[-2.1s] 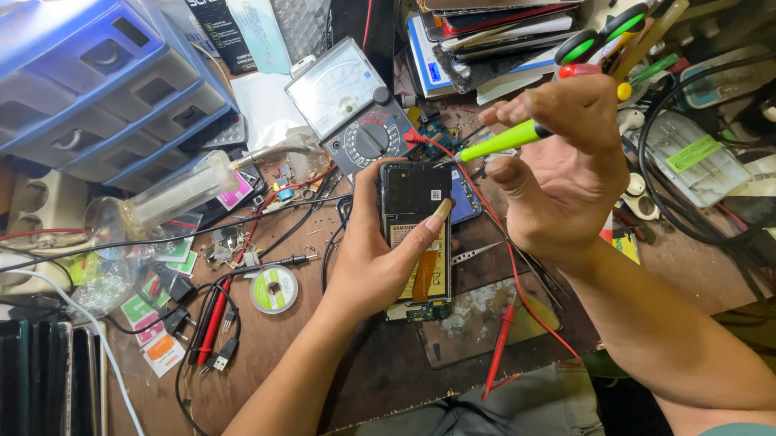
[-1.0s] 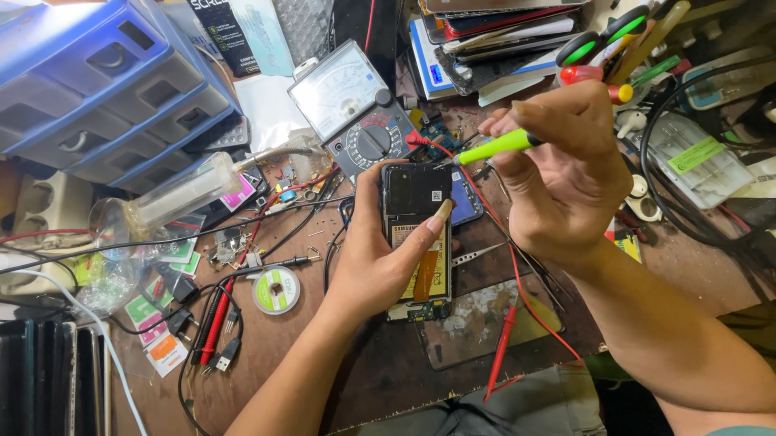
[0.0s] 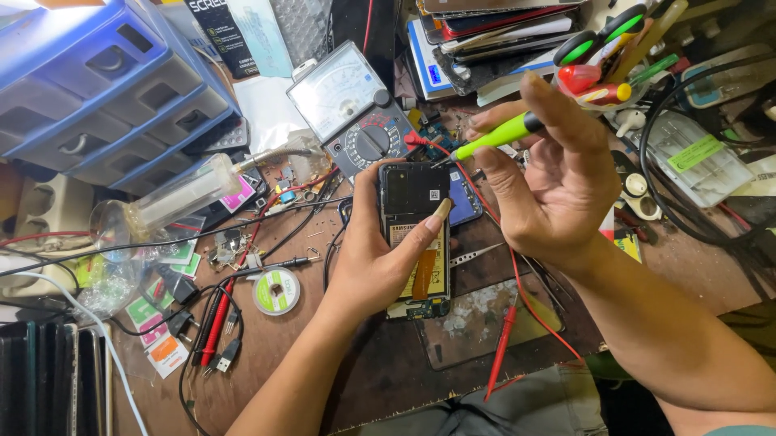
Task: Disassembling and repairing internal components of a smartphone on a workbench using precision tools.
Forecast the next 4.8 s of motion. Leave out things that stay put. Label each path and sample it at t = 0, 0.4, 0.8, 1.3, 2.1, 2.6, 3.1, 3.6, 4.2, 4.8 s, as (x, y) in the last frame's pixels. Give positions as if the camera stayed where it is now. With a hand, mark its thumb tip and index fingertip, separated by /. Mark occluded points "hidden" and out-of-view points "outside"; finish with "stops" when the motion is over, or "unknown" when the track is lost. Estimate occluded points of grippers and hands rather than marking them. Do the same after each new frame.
opened Samsung smartphone: (416, 240) (396, 229) (385, 239) (400, 251) (397, 240) (370, 214) (366, 212) (361, 207) (349, 203) (391, 228)
lime green precision screwdriver: (491, 139) (535, 109) (490, 135) (470, 150) (505, 127) (486, 166) (486, 207) (492, 197) stops
perforated metal tweezers: (473, 254) (473, 254) (473, 254) (473, 254) (473, 254) (473, 254) (473, 254) (444, 272) (450, 296) (497, 163)
black plastic motherboard cover: (415, 190) (386, 176) (389, 178) (410, 189) (401, 180) (350, 162) (345, 161) (337, 160) (321, 156) (378, 176)
left hand: (436, 214)/(407, 171) (410, 191)/(398, 169) (375, 177)/(403, 180) (402, 196)/(432, 192) (390, 191)/(363, 188) (384, 194)/(313, 161) (379, 187)/(349, 150) (374, 185)/(341, 151) (358, 177)/(326, 149) (416, 200)/(384, 158)
right hand: (479, 148)/(533, 88) (521, 110)/(603, 35) (465, 137)/(492, 77) (450, 157)/(460, 102) (489, 123)/(523, 58) (490, 179)/(476, 137) (489, 198)/(489, 180) (481, 252)/(473, 256) (473, 288)/(456, 268) (498, 131)/(465, 106)

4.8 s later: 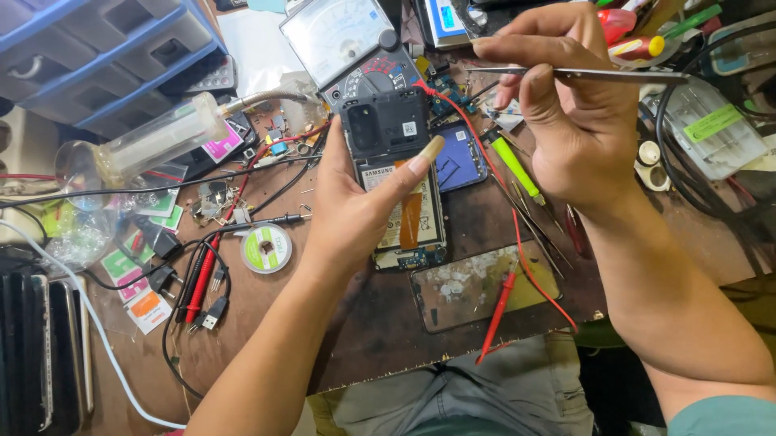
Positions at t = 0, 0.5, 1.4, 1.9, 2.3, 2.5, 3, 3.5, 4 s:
opened Samsung smartphone: (396, 185) (411, 198) (407, 192) (404, 185) (405, 183) (402, 184) (398, 181) (403, 182) (404, 185)
perforated metal tweezers: (580, 74) (555, 88) (546, 91) (538, 98) (530, 83) (529, 87) (531, 106) (508, 84) (578, 50)
black plastic motherboard cover: (386, 126) (407, 134) (399, 126) (390, 123) (387, 122) (384, 121) (379, 122) (386, 127) (395, 130)
left hand: (427, 154)/(391, 107) (437, 171)/(389, 105) (438, 175)/(378, 106) (437, 166)/(366, 101) (436, 165)/(364, 103) (431, 162)/(364, 105) (428, 159)/(349, 103) (434, 162)/(364, 97) (437, 158)/(377, 100)
right hand: (530, 74)/(490, 46) (486, 83)/(484, 77) (475, 108)/(469, 104) (467, 113)/(465, 107) (467, 104)/(462, 105) (466, 107)/(462, 103) (462, 118)/(462, 110) (465, 107)/(457, 101) (535, 50)/(484, 84)

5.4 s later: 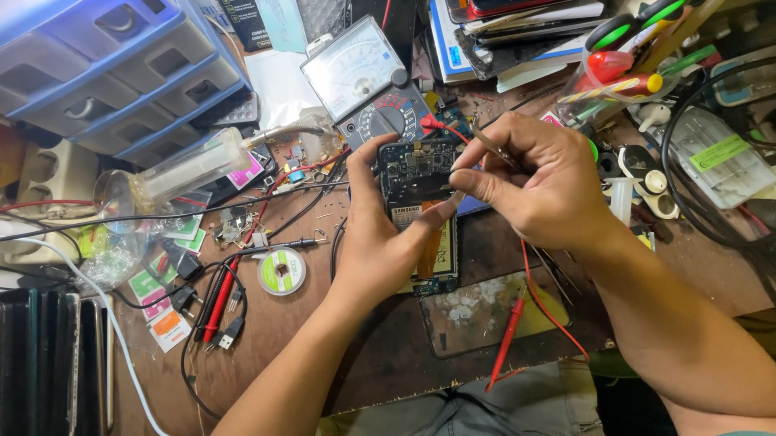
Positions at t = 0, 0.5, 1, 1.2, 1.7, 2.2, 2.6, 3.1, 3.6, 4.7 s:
opened Samsung smartphone: (418, 218) (407, 213) (344, 181) (366, 190) (335, 178) (383, 199) (423, 207) (422, 209) (414, 204) (411, 201)
perforated metal tweezers: (495, 149) (553, 86) (472, 145) (469, 155) (465, 163) (472, 152) (560, 77) (539, 110) (518, 115) (511, 118)
black plastic motherboard cover: (421, 184) (463, 121) (438, 180) (434, 192) (434, 192) (434, 192) hidden hidden hidden hidden
left hand: (449, 202)/(397, 144) (433, 182)/(375, 134) (348, 141)/(290, 122) (385, 159)/(318, 121) (316, 149)/(260, 131) (388, 183)/(341, 127) (436, 207)/(391, 145) (447, 200)/(397, 146) (437, 193)/(391, 140) (440, 194)/(392, 142)
right hand: (450, 173)/(466, 168) (491, 110)/(505, 111) (448, 162)/(458, 151) (440, 170)/(452, 159) (438, 175)/(451, 163) (449, 160)/(464, 151) (534, 90)/(495, 98) (485, 128)/(476, 127) (466, 137)/(467, 136) (466, 138)/(464, 136)

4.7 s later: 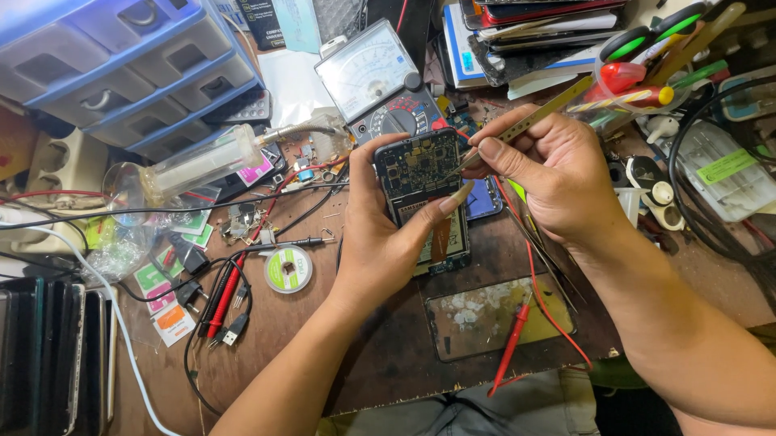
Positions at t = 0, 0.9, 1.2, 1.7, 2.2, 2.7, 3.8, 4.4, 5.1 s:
opened Samsung smartphone: (422, 203) (423, 204) (423, 205) (424, 205) (423, 204) (424, 206) (430, 220) stops
perforated metal tweezers: (524, 125) (528, 129) (521, 134) (519, 134) (514, 136) (514, 139) (501, 141) (533, 123) (544, 123)
right hand: (478, 143)/(476, 141) (477, 144)/(479, 143) (473, 148)/(474, 145) (473, 150)/(474, 146) (474, 150)/(473, 145) (476, 155)/(475, 148) (471, 153)/(468, 147) (489, 135)/(488, 131) (495, 135)/(495, 128)

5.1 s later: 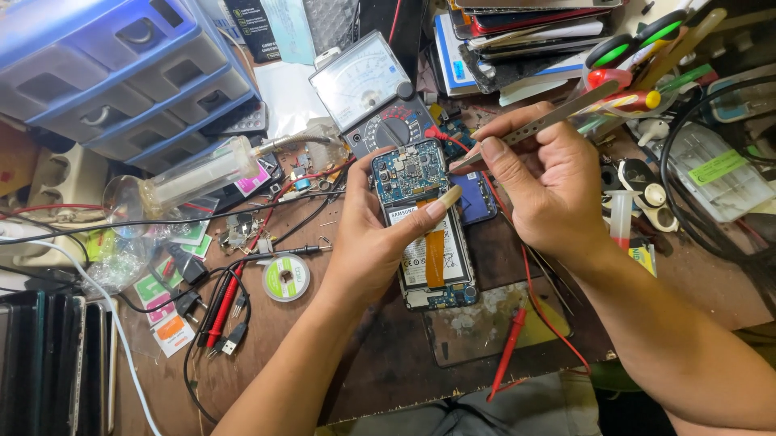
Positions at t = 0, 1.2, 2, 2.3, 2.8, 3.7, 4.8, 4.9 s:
perforated metal tweezers: (531, 128) (515, 128) (509, 128) (506, 130) (514, 127) (513, 128) (505, 135) (505, 135)
right hand: (484, 141)/(484, 134) (474, 150)/(472, 144) (473, 148)/(475, 144) (473, 150)/(475, 144) (476, 142)/(473, 140) (474, 147)/(479, 141) (470, 153)/(471, 151) (469, 154)/(470, 152)

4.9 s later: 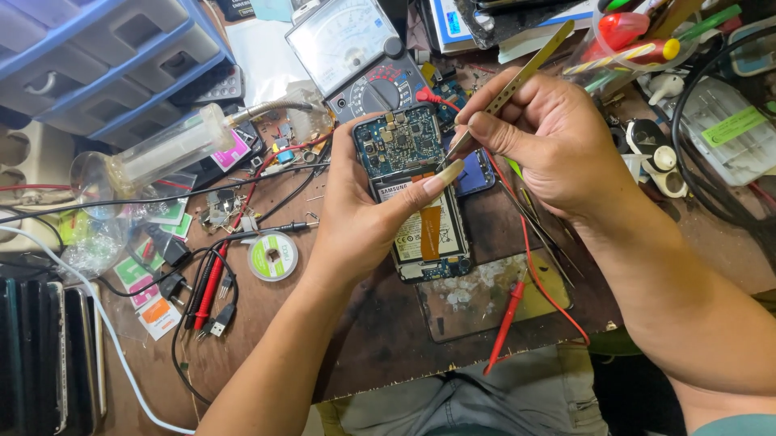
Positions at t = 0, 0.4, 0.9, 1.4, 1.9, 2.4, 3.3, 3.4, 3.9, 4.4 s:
perforated metal tweezers: (504, 94) (508, 91) (540, 88) (530, 119) (513, 132) (529, 117) (503, 140) (515, 119) (512, 136) (523, 126)
right hand: (465, 118)/(466, 116) (466, 116)/(467, 114) (484, 100)/(485, 97) (474, 124)/(468, 117) (462, 131)/(465, 123) (477, 115)/(471, 107) (460, 132)/(455, 124) (470, 120)/(464, 111) (468, 133)/(466, 120) (473, 122)/(468, 116)

